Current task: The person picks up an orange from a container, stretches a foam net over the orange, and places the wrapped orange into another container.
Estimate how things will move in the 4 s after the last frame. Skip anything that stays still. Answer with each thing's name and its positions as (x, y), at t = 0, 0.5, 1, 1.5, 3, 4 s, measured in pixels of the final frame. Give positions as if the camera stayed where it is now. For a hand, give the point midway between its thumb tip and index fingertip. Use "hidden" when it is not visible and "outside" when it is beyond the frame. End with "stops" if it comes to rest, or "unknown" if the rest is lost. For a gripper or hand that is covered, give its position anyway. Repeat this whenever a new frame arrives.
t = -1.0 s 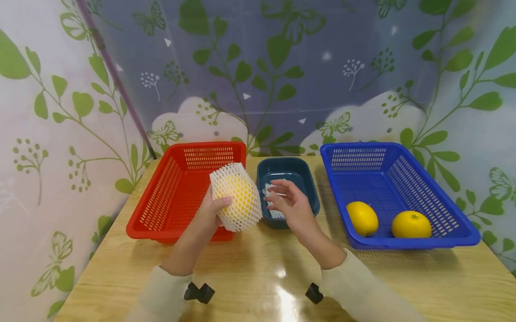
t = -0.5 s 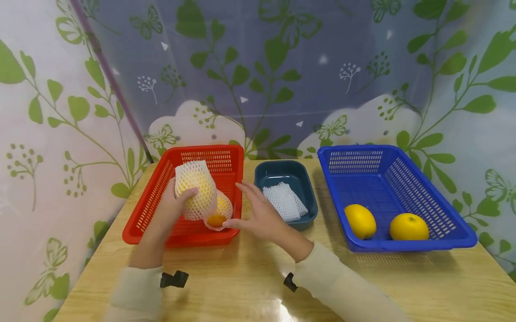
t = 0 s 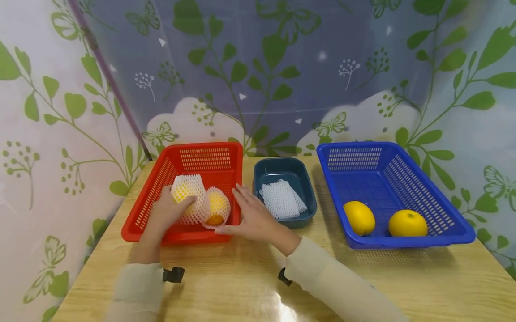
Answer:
orange wrapped in white foam net: (189, 199) (181, 198) (175, 197) (180, 208) (174, 209) (170, 210)
left hand: (188, 190) (181, 189) (175, 187) (182, 198) (183, 187) (279, 193)

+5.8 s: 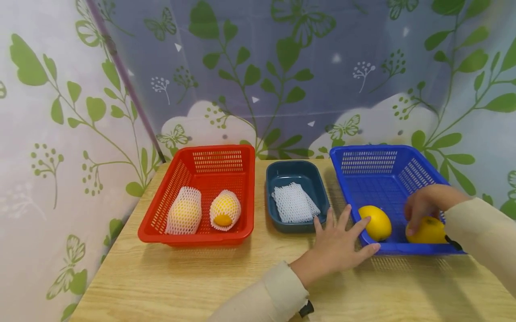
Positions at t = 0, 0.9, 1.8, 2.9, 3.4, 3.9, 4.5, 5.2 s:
orange: (427, 230) (425, 229) (407, 208) (307, 213) (298, 212) (293, 206) (297, 209) (296, 234)
right hand: (401, 222) (403, 220) (387, 202) (305, 210) (302, 201) (301, 199) (303, 201) (297, 227)

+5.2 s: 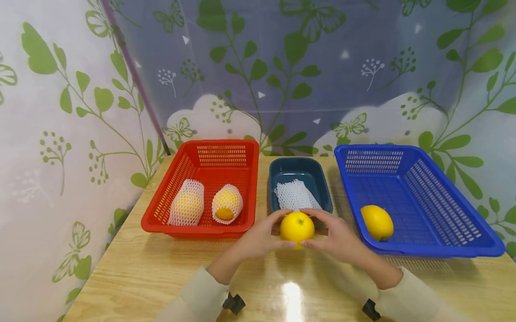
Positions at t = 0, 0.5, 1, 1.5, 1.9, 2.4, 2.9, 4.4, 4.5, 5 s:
orange: (297, 230) (296, 240) (296, 243) stops
left hand: (293, 224) (294, 232) (294, 234) (292, 234) (292, 237) (291, 238) (293, 238) (273, 187) stops
right hand: (298, 223) (296, 231) (296, 235) (300, 226) (295, 205) (297, 197) (300, 201) (304, 194) (304, 195) (301, 212)

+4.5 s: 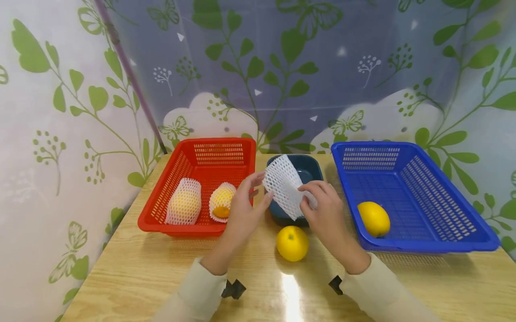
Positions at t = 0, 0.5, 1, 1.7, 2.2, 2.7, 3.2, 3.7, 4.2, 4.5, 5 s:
white foam net sleeve: (285, 186) (283, 205) (291, 212) (284, 233) (283, 221) (301, 224) (295, 235) stops
left hand: (269, 183) (268, 184) (268, 190) (280, 204) (279, 206) (280, 221) (278, 230) (277, 237) (276, 233) stops
right hand: (301, 193) (298, 209) unknown

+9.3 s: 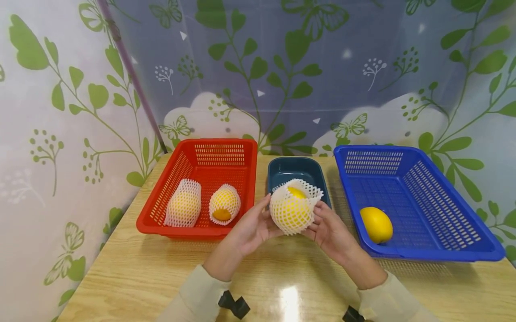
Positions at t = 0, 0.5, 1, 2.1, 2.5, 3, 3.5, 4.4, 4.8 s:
orange: (291, 209) (294, 212) (299, 212) (298, 213) (301, 211) (300, 211) (299, 210) (296, 211) (291, 216)
left hand: (275, 194) (278, 198) (279, 201) (281, 199) (281, 201) (281, 199) (283, 197) (288, 204) (285, 207)
right hand: (308, 202) (310, 201) (312, 200) (312, 205) (314, 202) (313, 207) (313, 209) (308, 205) (301, 210)

